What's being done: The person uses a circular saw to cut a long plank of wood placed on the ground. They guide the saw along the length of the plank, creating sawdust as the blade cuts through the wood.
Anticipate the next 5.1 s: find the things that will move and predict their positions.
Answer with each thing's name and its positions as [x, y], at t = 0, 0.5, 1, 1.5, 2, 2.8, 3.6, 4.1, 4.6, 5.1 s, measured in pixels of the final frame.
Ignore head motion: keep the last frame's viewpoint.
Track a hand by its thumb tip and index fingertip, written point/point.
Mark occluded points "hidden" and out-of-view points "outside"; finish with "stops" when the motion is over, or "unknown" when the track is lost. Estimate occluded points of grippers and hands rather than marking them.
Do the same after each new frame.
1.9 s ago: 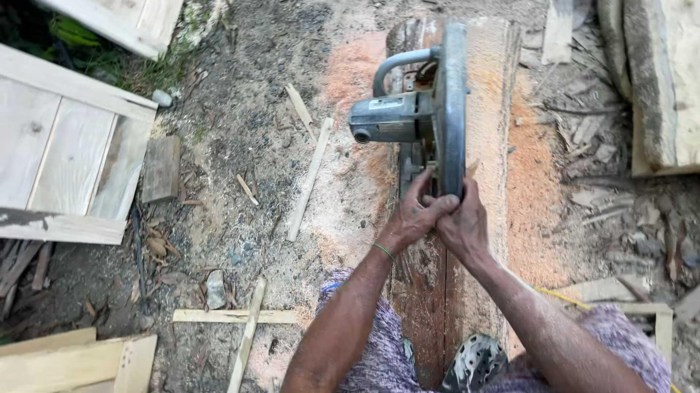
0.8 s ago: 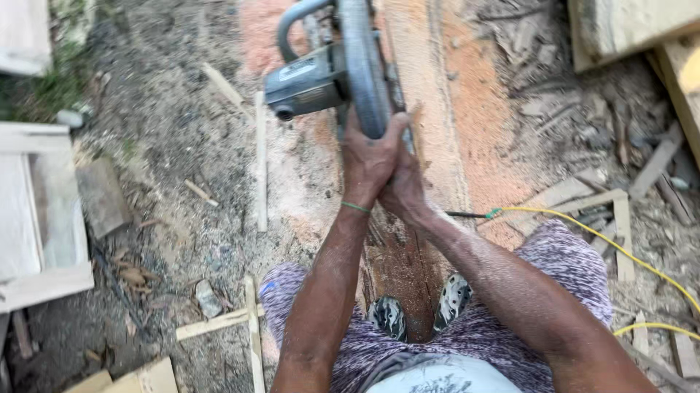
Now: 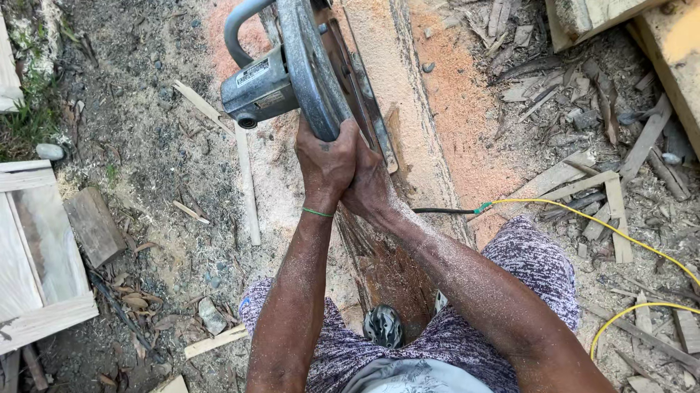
grey circular saw: [304, 68] [306, 59] [307, 55] [312, 48] [310, 49] [304, 37] [310, 47] [314, 43] [308, 51] [305, 37]
left hand: [348, 117]/[336, 108] [345, 110]/[334, 100] [339, 103]/[332, 98] [341, 101]/[333, 95] [341, 99]/[332, 91] [333, 82]/[324, 76] [331, 82]/[325, 83] [333, 78]/[324, 72] [331, 92]/[322, 88] [329, 78]/[315, 65]
right hand: [326, 160]/[341, 140] [323, 152]/[340, 131] [316, 149]/[335, 122] [317, 145]/[332, 120] [317, 146]/[335, 118] [310, 129]/[328, 103] [307, 124]/[322, 96] [311, 116]/[327, 89] [310, 129]/[328, 112] [307, 117]/[324, 101]

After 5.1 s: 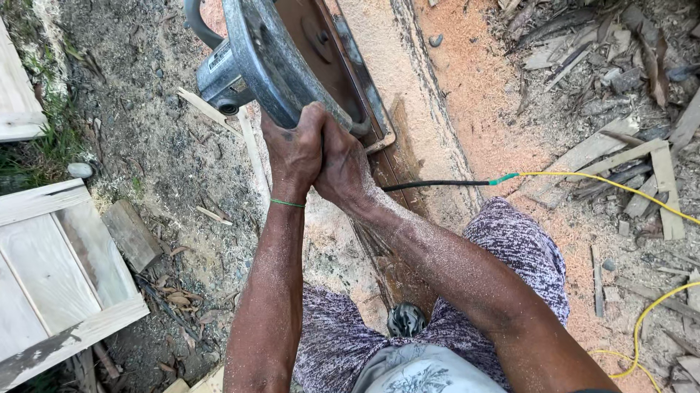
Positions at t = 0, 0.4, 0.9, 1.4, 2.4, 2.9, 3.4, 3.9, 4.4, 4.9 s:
grey circular saw: [282, 61] [281, 55] [307, 111] [308, 112] [289, 87] [277, 51] [270, 49] [265, 43] [255, 9] outside
left hand: [313, 106]/[297, 92] [312, 96]/[296, 82] [344, 161]/[330, 142] [345, 161]/[319, 136] [326, 124]/[308, 109] [309, 82]/[294, 72] [303, 80]/[289, 69] [298, 72]/[275, 51] [302, 73]/[275, 45] [305, 64]/[288, 52]
right hand: [298, 143]/[315, 123] [300, 137]/[311, 111] [335, 198]/[346, 161] [334, 188]/[343, 159] [302, 160]/[323, 132] [292, 124]/[308, 98] [291, 124]/[303, 93] [292, 119]/[306, 90] [293, 116]/[307, 76] [293, 119]/[304, 92]

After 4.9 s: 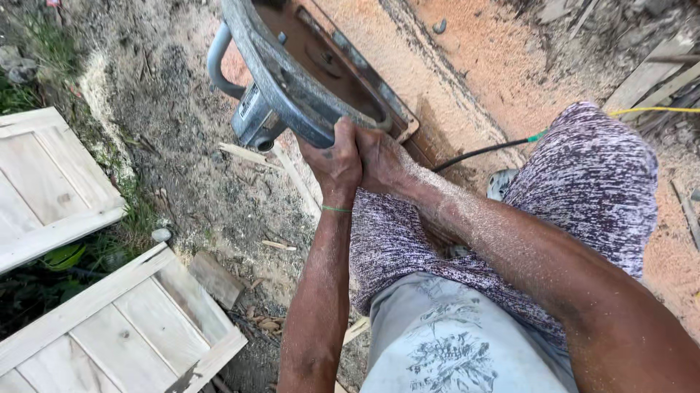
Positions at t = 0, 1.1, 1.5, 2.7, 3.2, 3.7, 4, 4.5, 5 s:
grey circular saw: [293, 79] [289, 72] [286, 86] [273, 67] [278, 66] [284, 74] [282, 83] [281, 73] [273, 67]
left hand: [342, 122]/[323, 115] [333, 112]/[312, 100] [331, 122]/[316, 114] [325, 106]/[311, 103] [321, 104]/[307, 98] [322, 100]/[311, 98] [322, 104]/[306, 95] [320, 98]/[306, 91] [316, 94]/[302, 87]

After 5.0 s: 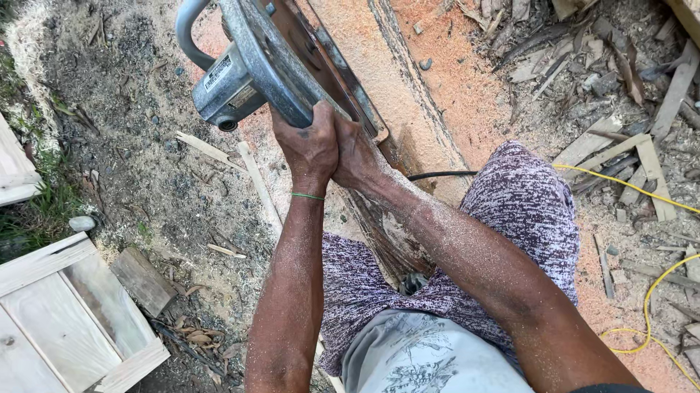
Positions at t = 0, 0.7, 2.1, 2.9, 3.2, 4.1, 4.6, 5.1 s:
grey circular saw: [276, 66] [278, 59] [272, 49] [266, 54] [267, 56] [268, 64] [260, 53] [262, 52]
left hand: [320, 103]/[304, 93] [317, 100]/[301, 86] [311, 86]/[296, 76] [306, 80]/[287, 64] [321, 89]/[316, 83] [315, 74]/[293, 68] [318, 74]/[307, 77] [316, 72]/[298, 70]
right hand: [310, 146]/[319, 121] [305, 142]/[315, 113] [302, 138]/[311, 103] [304, 137]/[312, 98] [318, 143]/[318, 110] [306, 125]/[304, 99] [304, 127]/[305, 103] [304, 123]/[305, 89]

